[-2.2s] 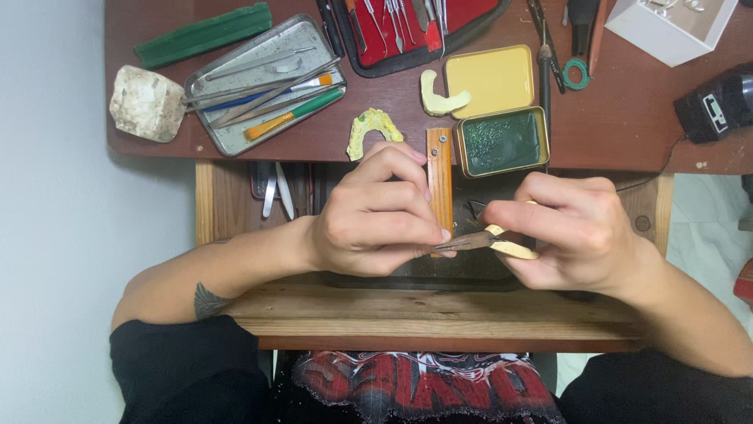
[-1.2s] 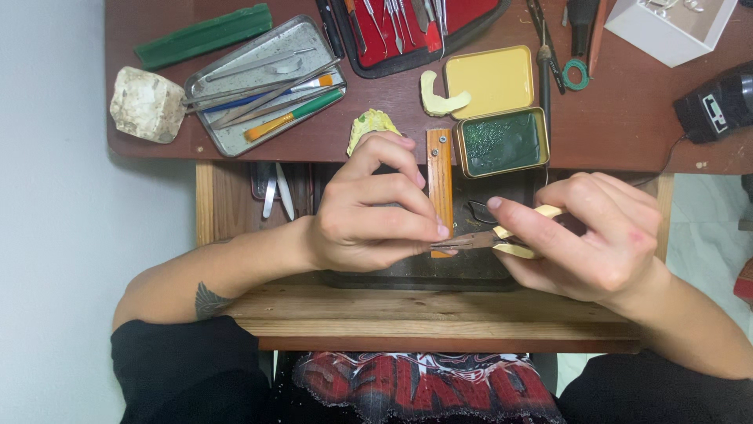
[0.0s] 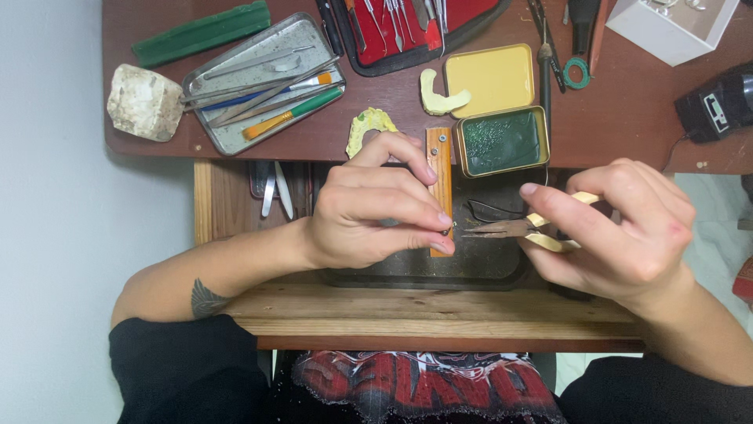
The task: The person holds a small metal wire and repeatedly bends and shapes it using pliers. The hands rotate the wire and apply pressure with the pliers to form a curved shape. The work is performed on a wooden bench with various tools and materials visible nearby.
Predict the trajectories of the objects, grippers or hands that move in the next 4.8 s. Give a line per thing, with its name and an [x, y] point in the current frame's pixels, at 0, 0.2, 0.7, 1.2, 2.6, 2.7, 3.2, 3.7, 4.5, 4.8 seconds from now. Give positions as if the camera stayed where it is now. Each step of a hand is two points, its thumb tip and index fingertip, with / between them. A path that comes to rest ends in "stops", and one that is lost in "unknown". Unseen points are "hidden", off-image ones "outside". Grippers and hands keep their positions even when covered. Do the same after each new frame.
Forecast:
needle-nose pliers with yellow handles: [527, 227] [523, 227] [519, 232] [509, 236] [494, 240] [494, 240] [486, 237] [486, 239] [524, 237] [510, 239]
small metal wire piece: [448, 228] [448, 228] [454, 240] [448, 250] hidden hidden hidden hidden [442, 249] [445, 251]
left hand: [448, 248]/[446, 225] [447, 246]/[445, 223] [447, 247]/[454, 231] [448, 255]/[452, 241] [432, 245]/[448, 240] [433, 243]/[448, 243] [416, 231]/[440, 238] [422, 234]/[442, 239] [441, 246]/[455, 238] [443, 248]/[460, 236]
right hand: [529, 213]/[529, 189] [524, 214]/[524, 189] [529, 216]/[521, 195] [515, 214]/[504, 200] [496, 217]/[488, 203] [494, 222]/[488, 205] [490, 221]/[486, 211] [492, 230]/[480, 214] [537, 200]/[513, 193] [535, 204]/[504, 197]

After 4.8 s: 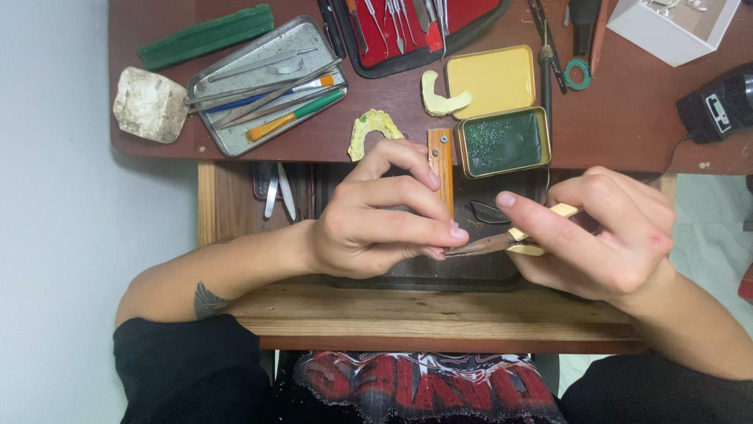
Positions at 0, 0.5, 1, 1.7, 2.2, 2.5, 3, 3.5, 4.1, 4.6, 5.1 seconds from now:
needle-nose pliers with yellow handles: [511, 239] [513, 239] [511, 234] [513, 240] [514, 233] [509, 231] [501, 239] [497, 241] [496, 240] [534, 223] [516, 225]
small metal wire piece: [446, 251] [447, 245] [449, 236] [443, 248] [442, 228] [447, 229] hidden hidden hidden [442, 233] [447, 225]
left hand: [444, 248]/[460, 236] [447, 247]/[462, 229] [446, 232]/[457, 218] [449, 250]/[454, 234] [443, 240]/[454, 219] [447, 235]/[452, 215] [427, 223]/[455, 226] [424, 237]/[453, 232] [427, 242]/[454, 234] [441, 241]/[452, 223] [445, 232]/[450, 220]
right hand: [536, 205]/[504, 198] [519, 216]/[511, 198] [516, 221]/[511, 201] [510, 223]/[508, 200] [511, 223]/[509, 194] [511, 222]/[509, 193] [517, 228]/[503, 202] [515, 231]/[493, 213] [506, 233]/[489, 213] [525, 210]/[522, 183] [516, 220]/[506, 188]

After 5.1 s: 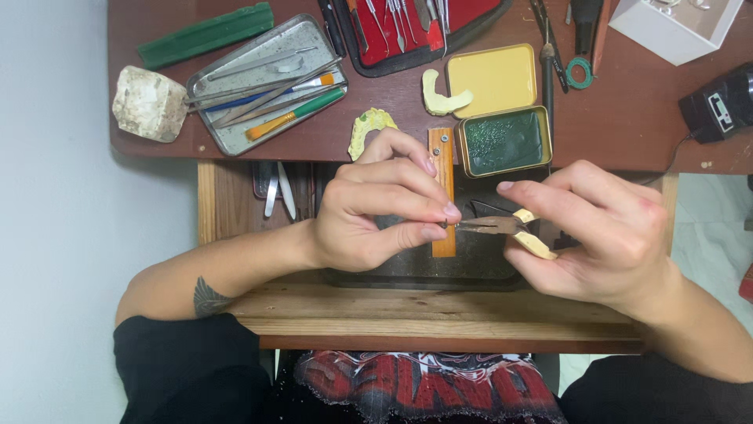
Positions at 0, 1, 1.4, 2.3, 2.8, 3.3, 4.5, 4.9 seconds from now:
needle-nose pliers with yellow handles: [516, 225] [501, 237] [500, 240] [514, 228] [513, 234] [502, 234] [505, 236] [514, 226]
left hand: [445, 232]/[450, 221] [439, 244]/[454, 227] [440, 245]/[453, 230] [434, 235]/[445, 224] [441, 237]/[437, 229] [443, 241]/[440, 233] [449, 250]/[446, 241] [453, 235]/[440, 229]
right hand: [517, 220]/[507, 188] [510, 229]/[502, 203] [516, 231]/[504, 212] [504, 222]/[502, 184] [517, 218]/[506, 203] [498, 244]/[497, 204] [500, 246]/[498, 201] [500, 238]/[504, 193]

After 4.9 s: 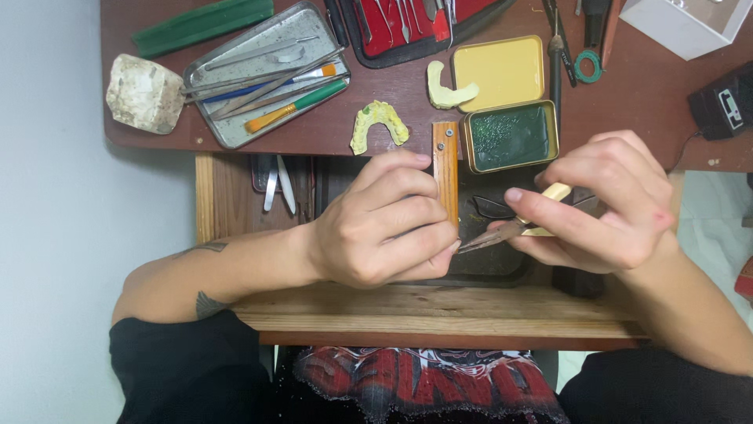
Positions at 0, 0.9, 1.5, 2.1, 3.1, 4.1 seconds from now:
needle-nose pliers with yellow handles: [520, 225] [504, 223] [525, 223] [505, 224] stops
right hand: [505, 236]/[510, 190] [483, 228]/[502, 198] [492, 216]/[516, 186] [476, 218]/[498, 195] [477, 226]/[497, 193] [472, 222]/[488, 189]

